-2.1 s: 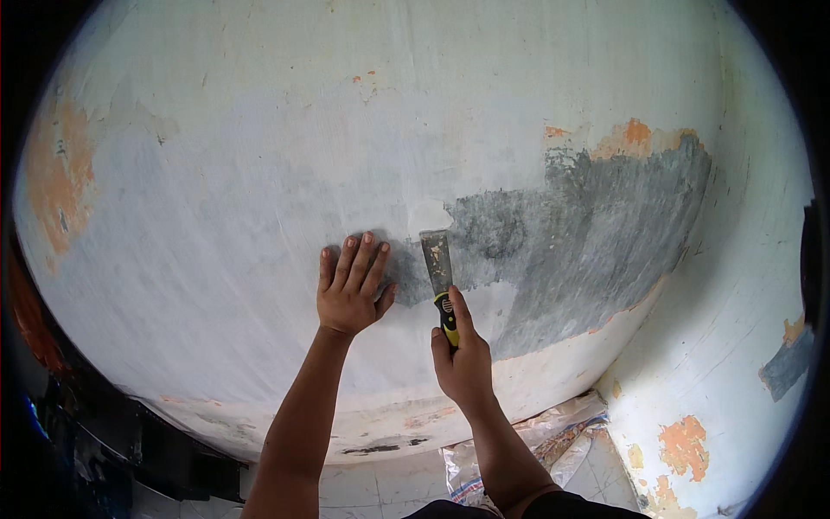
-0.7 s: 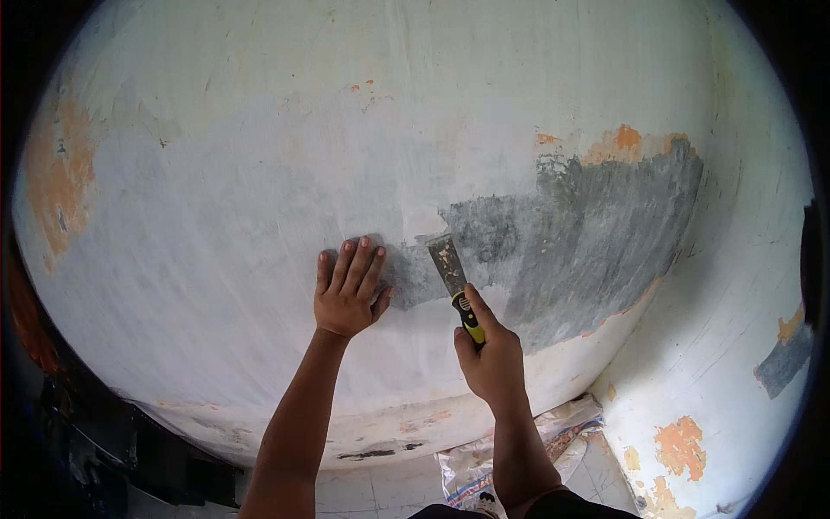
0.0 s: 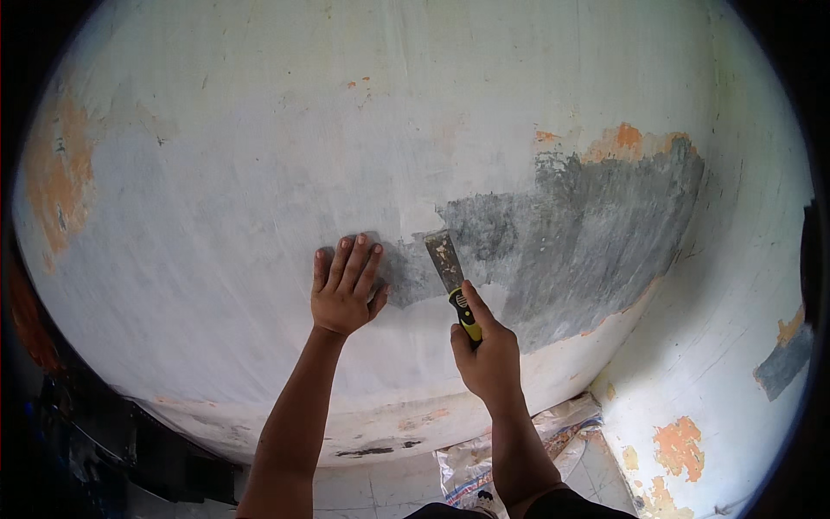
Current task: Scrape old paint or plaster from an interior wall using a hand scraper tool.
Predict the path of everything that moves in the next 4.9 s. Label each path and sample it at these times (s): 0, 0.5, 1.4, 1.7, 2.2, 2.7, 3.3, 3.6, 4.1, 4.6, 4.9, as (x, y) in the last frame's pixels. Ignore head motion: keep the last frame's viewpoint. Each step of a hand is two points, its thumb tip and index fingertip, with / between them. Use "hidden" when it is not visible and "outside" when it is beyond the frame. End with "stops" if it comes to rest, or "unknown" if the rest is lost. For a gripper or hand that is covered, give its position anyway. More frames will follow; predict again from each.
scraper with black and yellow handle: (454, 288) (452, 288) (453, 292) (451, 286) (443, 288) (436, 290) (431, 289) (442, 290) stops
right hand: (455, 330)/(467, 282) (451, 332)/(464, 285) (453, 331)/(466, 283) (451, 332)/(465, 284) (441, 333)/(458, 285) (434, 334)/(453, 286) (431, 334)/(449, 288) (437, 331)/(454, 287) stops

